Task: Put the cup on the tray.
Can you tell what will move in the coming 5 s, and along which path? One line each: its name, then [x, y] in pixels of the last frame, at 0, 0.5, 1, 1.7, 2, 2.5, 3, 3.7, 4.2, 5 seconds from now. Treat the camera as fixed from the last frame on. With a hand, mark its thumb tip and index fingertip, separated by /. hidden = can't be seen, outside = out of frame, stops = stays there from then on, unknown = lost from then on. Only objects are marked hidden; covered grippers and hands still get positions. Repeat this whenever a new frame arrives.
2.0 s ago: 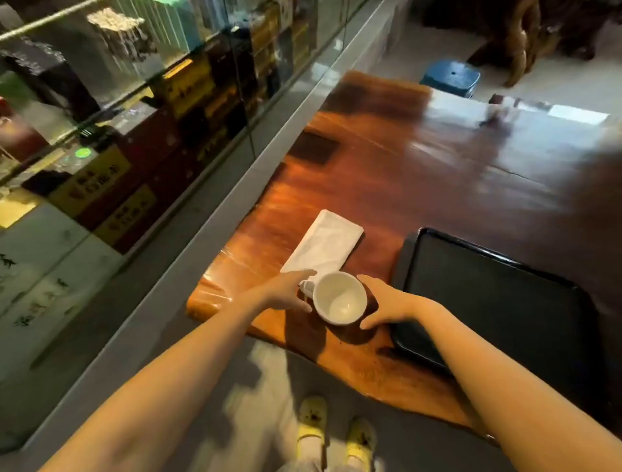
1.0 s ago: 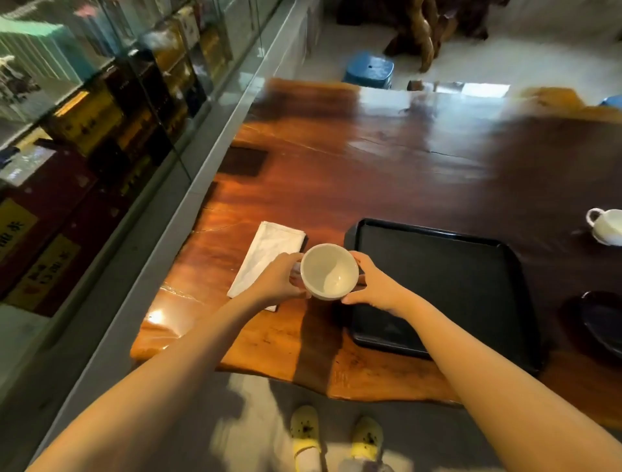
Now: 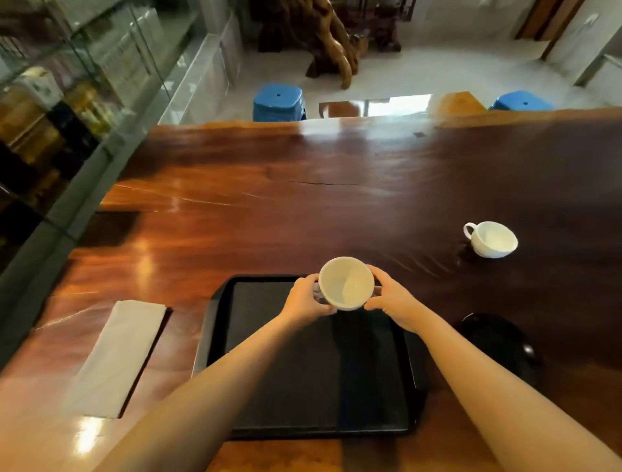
larger white cup: [346, 283] [360, 293] [364, 293] stops
smaller white cup: [494, 239] [494, 239] [494, 239] [494, 239] [494, 239] [494, 239] [494, 239] [490, 238] [499, 214] [365, 210]
left hand: [336, 312]/[327, 281] [352, 319]/[342, 291] [344, 319]/[343, 291] [359, 242]/[351, 238] [407, 219]/[395, 220] [490, 213]/[473, 214] [473, 235]/[461, 224] [473, 246]/[477, 228] [484, 229]/[486, 204] [360, 236]/[345, 203]
right hand: [365, 310]/[356, 271] [380, 316]/[373, 277] [389, 313]/[377, 282] [432, 261]/[432, 255] [476, 242]/[470, 240] [557, 230]/[540, 225] [526, 256]/[513, 234] [500, 255]/[495, 227] [510, 234]/[503, 198] [386, 233]/[365, 193]

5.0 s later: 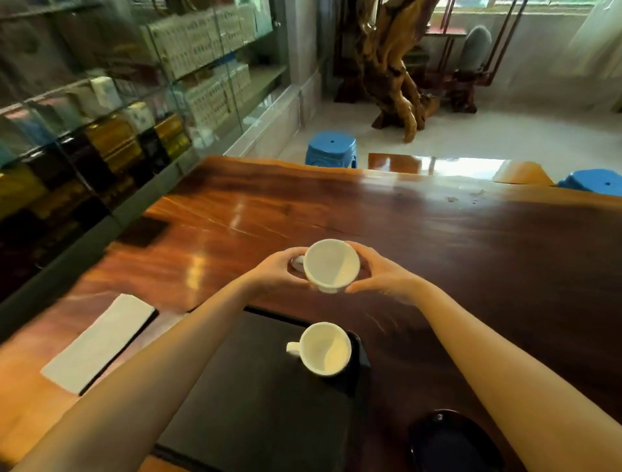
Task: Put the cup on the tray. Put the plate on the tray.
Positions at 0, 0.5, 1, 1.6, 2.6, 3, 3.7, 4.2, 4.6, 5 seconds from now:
smaller white cup: [331, 265] [244, 315] [241, 323] [234, 318] stops
black plate: [454, 448] [454, 448] [454, 448] [454, 448] [454, 448] [454, 448] [459, 465] [463, 434] [404, 379] [266, 344]
left hand: [317, 288]/[317, 254] [235, 339]/[233, 307] [226, 343]/[233, 315] [207, 320]/[213, 297] [340, 344]/[340, 334] [443, 427]/[434, 405] [427, 455]/[417, 426] [421, 433]/[420, 401] [356, 386]/[362, 363] [226, 359]/[230, 337]
right hand: [341, 292]/[336, 248] [244, 341]/[248, 302] [246, 349]/[258, 313] [250, 332]/[266, 306] [379, 363]/[383, 345] [519, 467]/[512, 444] outside [518, 469]/[506, 443] [459, 398]/[446, 381] [313, 353]/[305, 338]

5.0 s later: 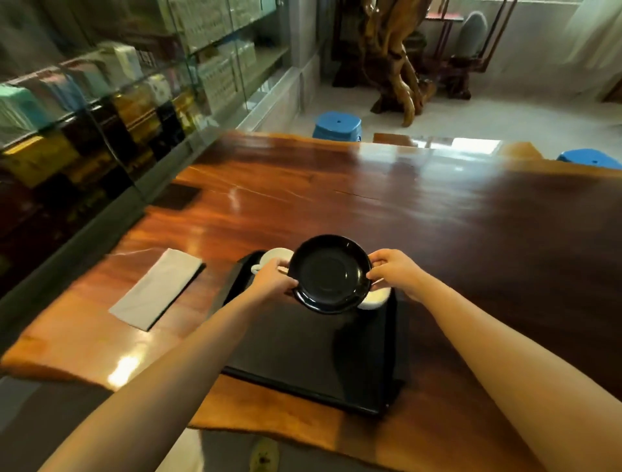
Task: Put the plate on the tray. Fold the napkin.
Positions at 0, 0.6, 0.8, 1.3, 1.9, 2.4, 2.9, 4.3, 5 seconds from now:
black plate: [329, 273] [272, 330] [270, 332] [267, 330] stops
white cloth napkin: [157, 288] [157, 288] [157, 288] [157, 288] [157, 288] [157, 288] [168, 289] [173, 293] [168, 293]
left hand: [294, 287]/[294, 271] [238, 335]/[241, 320] [234, 335]/[240, 321] [229, 327]/[236, 312] [222, 295]/[230, 297] [123, 286]/[131, 282] [137, 297]/[134, 284] [122, 292]/[131, 298] [150, 296]/[139, 286]
right hand: [371, 278]/[362, 268] [303, 335]/[297, 327] [303, 340]/[294, 334] [294, 338]/[296, 329] [288, 290]/[292, 293] [205, 261]/[212, 266] [161, 285]/[169, 272] [167, 252]/[167, 255] [161, 253]/[160, 249]

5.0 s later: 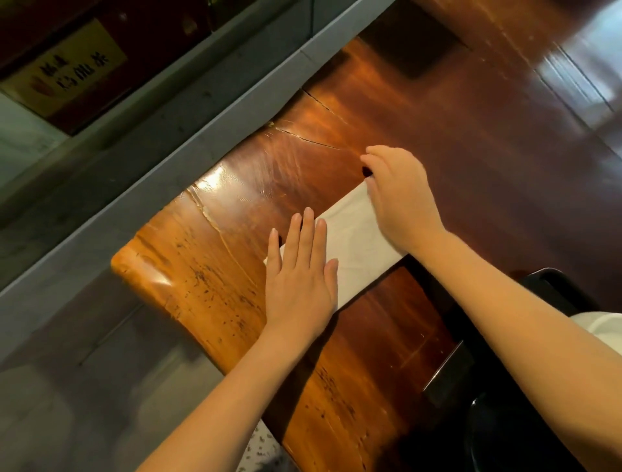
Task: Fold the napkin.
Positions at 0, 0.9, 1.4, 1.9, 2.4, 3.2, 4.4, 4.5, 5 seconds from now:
white cloth napkin: [345, 245] [345, 245] [351, 243] [399, 142] [324, 231] [319, 248] [325, 257] stops
left hand: [331, 256]/[314, 220] [326, 262]/[293, 226] [327, 261]/[296, 225] [325, 218]/[331, 211] [305, 179]/[312, 179] [336, 263]/[343, 212] [342, 331]/[341, 292] [342, 334]/[341, 291] [294, 335]/[310, 300]
right hand: [369, 176]/[363, 160] [370, 203]/[384, 165] [386, 205]/[398, 201] [404, 114]/[407, 111] [327, 290]/[318, 273] [327, 320]/[320, 309] [371, 286]/[370, 289] [369, 288]/[371, 282] [385, 332]/[378, 321]

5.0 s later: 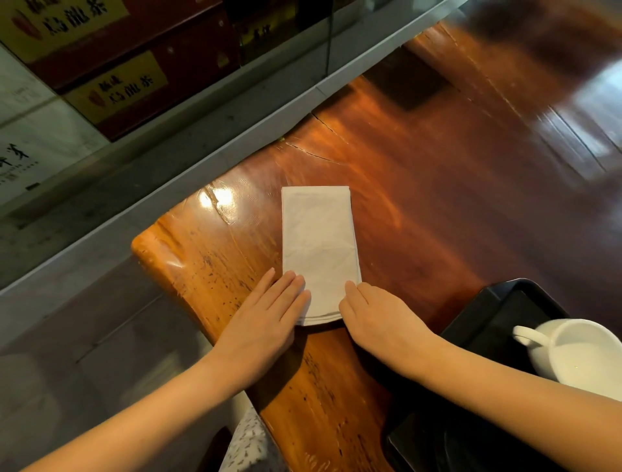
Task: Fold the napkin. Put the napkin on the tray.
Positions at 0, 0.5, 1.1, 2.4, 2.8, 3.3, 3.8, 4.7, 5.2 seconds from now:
white cloth napkin: [320, 254] [320, 235] [326, 214] [329, 222] [326, 219] [346, 196] [360, 194] outside outside
left hand: [286, 324]/[303, 291] [310, 292]/[311, 263] [300, 181]/[297, 171] [323, 221]/[319, 181] [328, 253]/[325, 195] [317, 191]/[334, 179] [342, 149]/[343, 160] outside outside
right hand: [370, 327]/[365, 316] [352, 266]/[348, 264] [349, 203]/[352, 213] [322, 251]/[334, 192] [345, 246]/[339, 231] [368, 202]/[359, 198] [408, 165]/[405, 176] outside outside

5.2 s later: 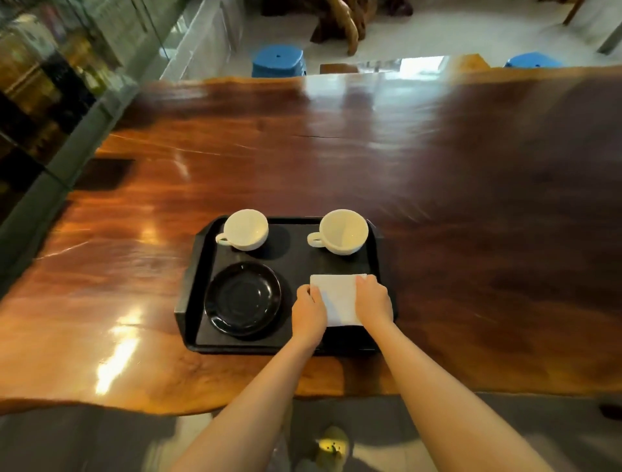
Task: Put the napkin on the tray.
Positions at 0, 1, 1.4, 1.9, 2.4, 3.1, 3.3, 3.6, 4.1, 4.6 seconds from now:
white cloth napkin: [338, 299] [327, 296] stops
left hand: [314, 286]/[311, 285] [315, 304]/[296, 279] [308, 247]/[305, 228] [296, 267]/[291, 241] [311, 328]/[300, 297] [315, 337]/[301, 303] [303, 333]/[290, 299] [304, 336]/[305, 303] [214, 303]/[206, 276] [220, 300]/[212, 273]
right hand: [364, 273]/[365, 281] [338, 303]/[354, 280] [345, 254]/[362, 228] [350, 259]/[359, 242] [360, 305]/[357, 300] [352, 307]/[353, 301] [356, 300]/[363, 288] [328, 320]/[342, 292] [277, 291]/[282, 273] [279, 292]/[287, 272]

